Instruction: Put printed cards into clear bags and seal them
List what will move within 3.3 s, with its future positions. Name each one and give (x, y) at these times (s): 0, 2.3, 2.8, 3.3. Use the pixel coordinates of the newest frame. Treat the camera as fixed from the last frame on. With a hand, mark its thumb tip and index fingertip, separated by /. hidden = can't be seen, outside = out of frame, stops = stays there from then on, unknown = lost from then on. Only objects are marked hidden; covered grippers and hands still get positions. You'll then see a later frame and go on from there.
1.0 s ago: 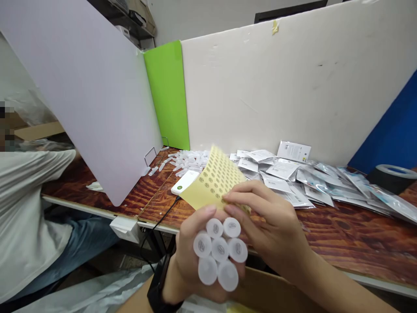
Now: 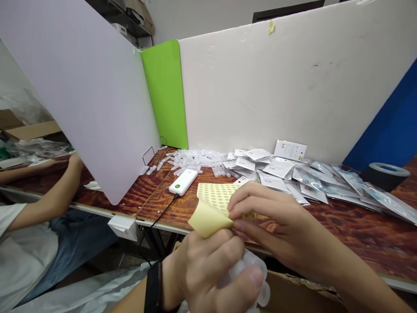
bunch of translucent plastic tubes: (251, 278) (214, 216) (217, 227) (220, 243)
yellow sticker sheet: (215, 207) (175, 183) (180, 182) (185, 181)
left hand: (248, 285)/(254, 283) (218, 210)/(204, 190) unknown
right hand: (237, 219)/(233, 227) (221, 224)/(220, 237) (217, 220)/(221, 231) (235, 201)/(230, 201)

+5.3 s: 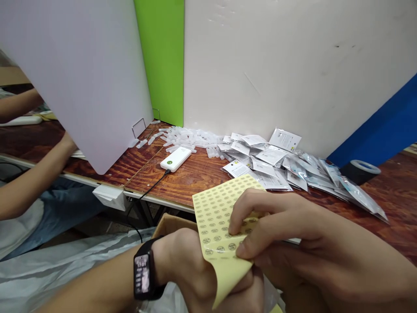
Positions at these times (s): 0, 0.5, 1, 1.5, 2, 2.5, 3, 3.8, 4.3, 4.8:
bunch of translucent plastic tubes: (268, 297) (271, 298) (259, 290) (277, 306) (275, 304) (213, 212) (211, 197) (219, 203) (218, 202) (210, 191)
yellow sticker sheet: (225, 226) (223, 227) (220, 217) (224, 234) (223, 228) (195, 172) (181, 172) (196, 171) (194, 170) (230, 190)
left hand: (235, 270)/(226, 252) (248, 275)/(239, 271) (254, 293)/(248, 268) (255, 293)/(260, 293) (250, 289)/(244, 283) (225, 209)/(203, 176) (228, 202)/(200, 164) (234, 211)/(227, 164) (230, 208)/(225, 165) (222, 200)/(209, 158)
right hand: (253, 251)/(240, 275) (251, 253)/(250, 268) (247, 244)/(243, 251) (258, 265)/(264, 276) (251, 251)/(264, 269) (256, 186)/(253, 195) (232, 200)/(234, 216) (233, 208)/(231, 214) (227, 199)/(228, 203) (235, 175)/(226, 174)

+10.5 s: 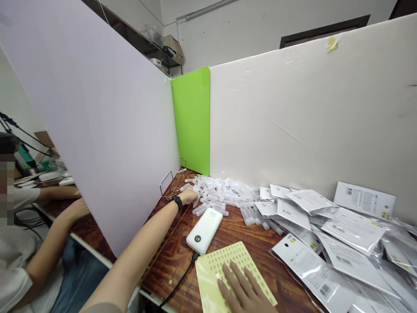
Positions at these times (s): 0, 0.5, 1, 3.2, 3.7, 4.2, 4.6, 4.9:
bunch of translucent plastic tubes: hidden hidden (268, 276) hidden (235, 292) outside outside outside
left hand: (200, 196)/(197, 194) (212, 193)/(210, 192) (307, 302)/(282, 268) unknown
right hand: (228, 295)/(219, 281) (225, 309)/(219, 282) outside/(230, 278) unknown

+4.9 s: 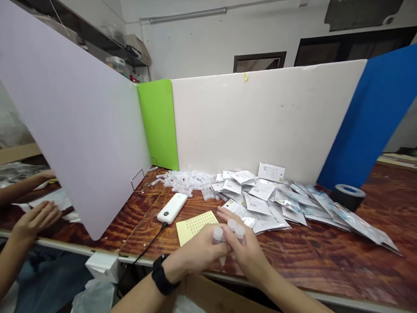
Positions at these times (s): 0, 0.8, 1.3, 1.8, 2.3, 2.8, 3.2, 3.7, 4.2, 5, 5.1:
yellow sticker sheet: (195, 228) (195, 228) (195, 228) (205, 236) (210, 244) (205, 232) (206, 236) (214, 253) (213, 253) (214, 274) (214, 275)
bunch of translucent plastic tubes: (229, 231) (202, 258) (199, 251) (186, 226) (188, 228) (182, 230) (183, 226) (191, 230) stops
left hand: (241, 245)/(240, 242) (218, 260)/(217, 244) (214, 252)/(209, 244) (198, 225)/(192, 224) (197, 226)/(194, 228) (194, 222)/(191, 223) (198, 225)/(192, 219) (211, 233)/(203, 230) (211, 234)/(203, 234) (208, 237)/(199, 234) (208, 237)/(199, 235)
right hand: (225, 224)/(218, 212) (198, 286)/(190, 231) (203, 259)/(190, 234) (208, 257)/(206, 239) (209, 269)/(207, 240) (217, 240)/(207, 229) (212, 248)/(205, 230) (214, 235)/(213, 237) (214, 235)/(212, 236) (214, 243)/(207, 248) (214, 244)/(208, 249)

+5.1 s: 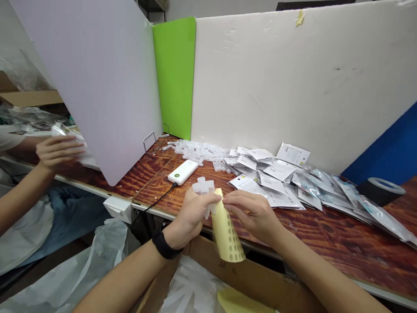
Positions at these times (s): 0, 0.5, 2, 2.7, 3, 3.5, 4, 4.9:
yellow sticker sheet: (226, 230) (225, 232) hidden hidden hidden (232, 221) (226, 222) (222, 217)
bunch of translucent plastic tubes: (204, 188) (206, 189) (222, 218) (224, 220) (223, 220) (205, 194) stops
left hand: (223, 195)/(212, 193) (225, 198)/(216, 196) (228, 212)/(230, 211) (229, 213)/(235, 215) (229, 214)/(235, 213) (227, 197)/(222, 197) (225, 200)/(219, 199) (223, 198)/(216, 200)
right hand: (229, 203)/(222, 207) (230, 206)/(224, 211) (240, 207)/(242, 218) (235, 206)/(237, 214) (233, 206)/(235, 204) (234, 198)/(228, 198) (226, 199)/(228, 201) (228, 198)/(224, 203)

